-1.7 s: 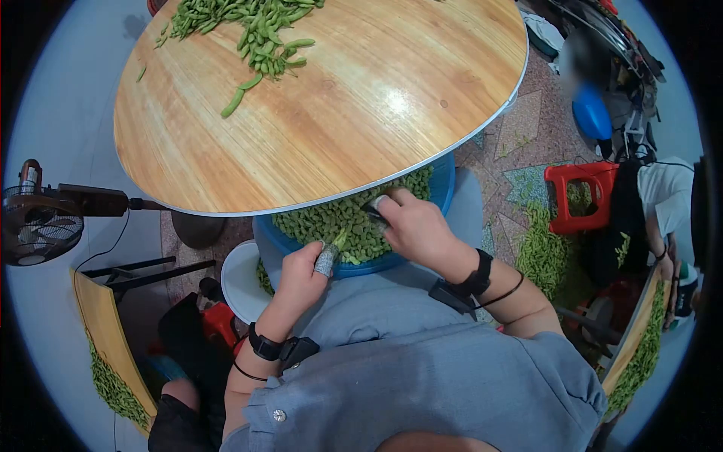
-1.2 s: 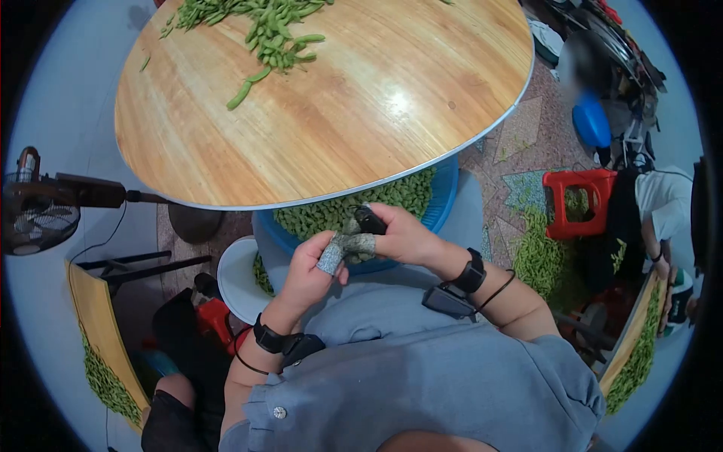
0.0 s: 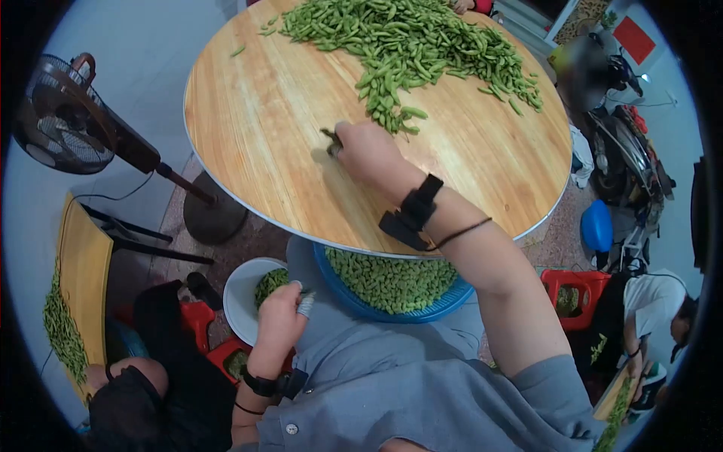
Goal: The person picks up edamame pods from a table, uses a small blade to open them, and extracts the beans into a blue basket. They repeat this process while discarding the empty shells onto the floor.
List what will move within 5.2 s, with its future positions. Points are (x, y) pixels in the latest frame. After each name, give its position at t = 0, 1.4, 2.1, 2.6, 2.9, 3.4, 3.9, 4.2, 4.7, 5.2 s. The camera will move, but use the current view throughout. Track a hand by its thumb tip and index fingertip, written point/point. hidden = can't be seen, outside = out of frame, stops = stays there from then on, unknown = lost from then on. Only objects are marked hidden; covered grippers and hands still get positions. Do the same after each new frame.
small black blade: (331, 137) (436, 279) (434, 288) (441, 286) (430, 277) (415, 270) (425, 268) (425, 275) (424, 276) (437, 277)
long green edamame pod: (332, 149) (417, 264) (417, 281) (421, 285) (417, 282) (403, 283) (399, 278) (405, 285) (406, 296) (406, 298)
left hand: (306, 299)/(298, 298) (412, 285)/(412, 274) (411, 294)/(398, 288) (409, 298)/(417, 298) (398, 305)/(407, 301) (387, 290)/(393, 289) (391, 286)/(393, 280) (399, 289)/(402, 290) (398, 303)/(403, 299) (407, 302)/(413, 295)
right hand: (339, 150)/(346, 144) (439, 295)/(421, 279) (434, 301)/(417, 286) (440, 298)/(427, 287) (424, 294)/(430, 280) (414, 286)/(419, 270) (419, 276)/(413, 263) (419, 286)/(415, 276) (415, 284)/(416, 292) (423, 289)/(420, 285)

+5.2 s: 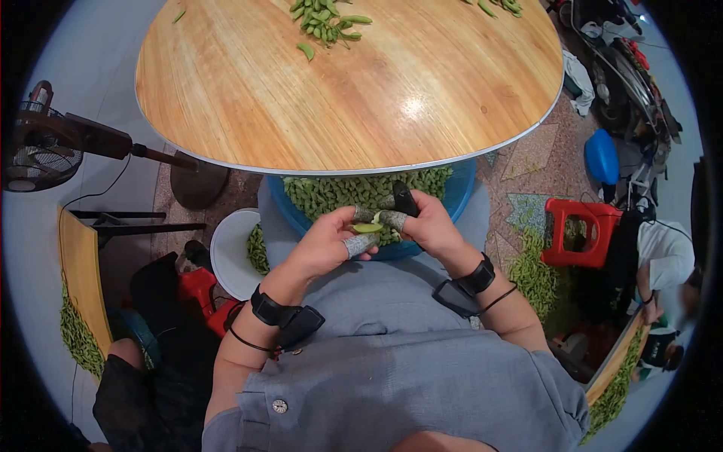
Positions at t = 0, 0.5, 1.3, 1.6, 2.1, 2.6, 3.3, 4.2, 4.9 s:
small black blade: (404, 199) (397, 202) (399, 95) (369, 4) (434, 77) (472, 170) (435, 214) (401, 224) (401, 225)
long green edamame pod: (367, 227) (364, 230) (242, 228) hidden hidden hidden hidden hidden hidden
long green edamame pod: (357, 19) (357, 19) (357, 19) (352, 20) (400, 81) (436, 167) (397, 214) (371, 210) (378, 217)
left hand: (369, 232)/(376, 223) (373, 225)/(376, 227) (255, 249)/(248, 231) (237, 260)/(228, 244) (259, 221)/(270, 203) (336, 203)/(352, 189) (248, 260)/(246, 238) (368, 225)/(373, 218) (376, 231)/(373, 220)
right hand: (387, 215)/(385, 210) (388, 218)/(388, 221) (376, 111)/(382, 107) (364, 15)/(377, 12) (411, 92)/(417, 87) (451, 183)/(447, 164) (414, 226)/(418, 211) (407, 245)/(397, 214) (405, 246)/(389, 228)

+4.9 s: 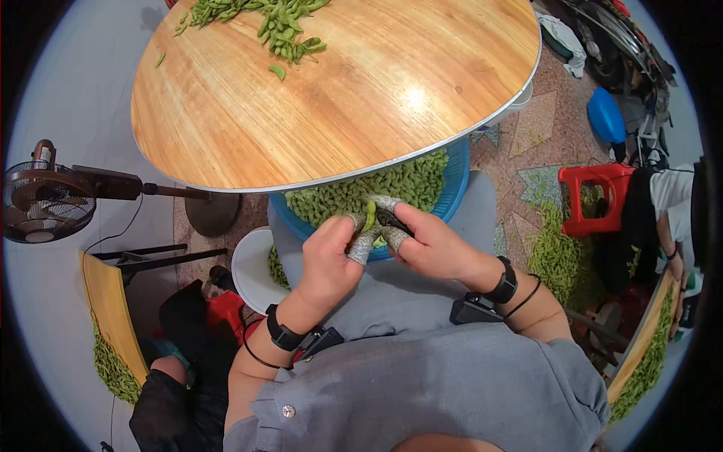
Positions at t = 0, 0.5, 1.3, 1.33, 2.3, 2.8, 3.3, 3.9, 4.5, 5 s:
small black blade: (390, 220) (390, 224) (399, 198) (398, 198) (414, 185) (402, 199) (395, 218) (392, 201) (385, 198) (378, 207)
long green edamame pod: (369, 216) (372, 222) (379, 233) (378, 233) (383, 206) (375, 206) (370, 215) (375, 230) (365, 224) (355, 225)
left hand: (366, 230)/(361, 219) (364, 233)/(370, 232) (370, 224)/(379, 229) (371, 223)/(380, 228) (353, 209)/(359, 196) (368, 219)/(375, 217) (367, 228)/(368, 218) (369, 226)/(371, 234) (363, 221)/(370, 221) (353, 234)/(352, 225)
right hand: (396, 240)/(379, 225) (399, 240)/(371, 225) (389, 216)/(387, 217) (388, 216)/(387, 218) (399, 197)/(393, 193) (401, 214)/(384, 195) (401, 234)/(384, 222) (378, 213)/(379, 217) (374, 214)/(376, 217) (375, 227)/(374, 209)

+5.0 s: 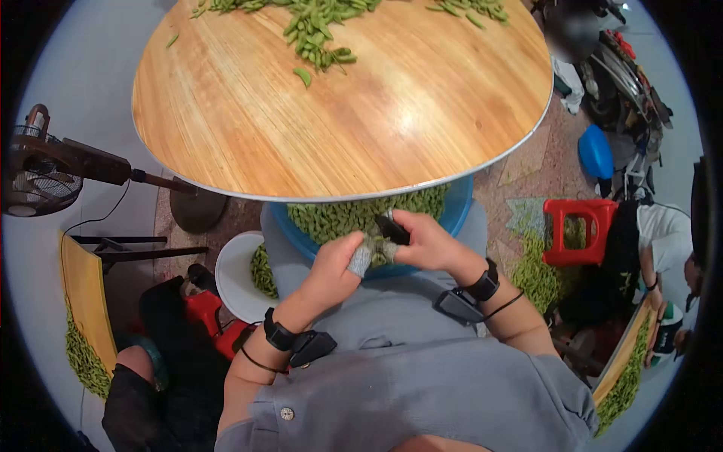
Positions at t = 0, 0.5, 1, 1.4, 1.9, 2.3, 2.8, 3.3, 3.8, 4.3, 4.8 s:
small black blade: (392, 229) (394, 219) (377, 234) (314, 176) (288, 80) (372, 148) (392, 184) (402, 189) (408, 193) (407, 190) (412, 194)
long green edamame pod: (376, 247) (373, 234) (327, 221) (265, 233) hidden hidden hidden hidden hidden hidden hidden
short green edamame pod: (304, 77) (304, 77) (304, 77) (304, 77) (293, 94) (336, 169) (360, 178) (373, 193) stops
left hand: (364, 253)/(363, 245) (361, 243)/(362, 236) (329, 238)/(336, 235) (263, 249)/(268, 236) (252, 259)/(243, 243) (325, 184)/(335, 176) (356, 187)/(362, 181) (361, 192)/(373, 197) (358, 210)/(364, 198) (360, 200)/(362, 192) (378, 216)/(381, 206)
right hand: (387, 249)/(387, 231) (392, 235)/(391, 217) (368, 252)/(357, 234) (307, 192)/(299, 174) (292, 92)/(298, 86) (358, 172)/(342, 149) (404, 203)/(368, 164) (412, 205)/(376, 187) (413, 213)/(381, 190) (411, 209)/(381, 188) (419, 215)/(390, 201)

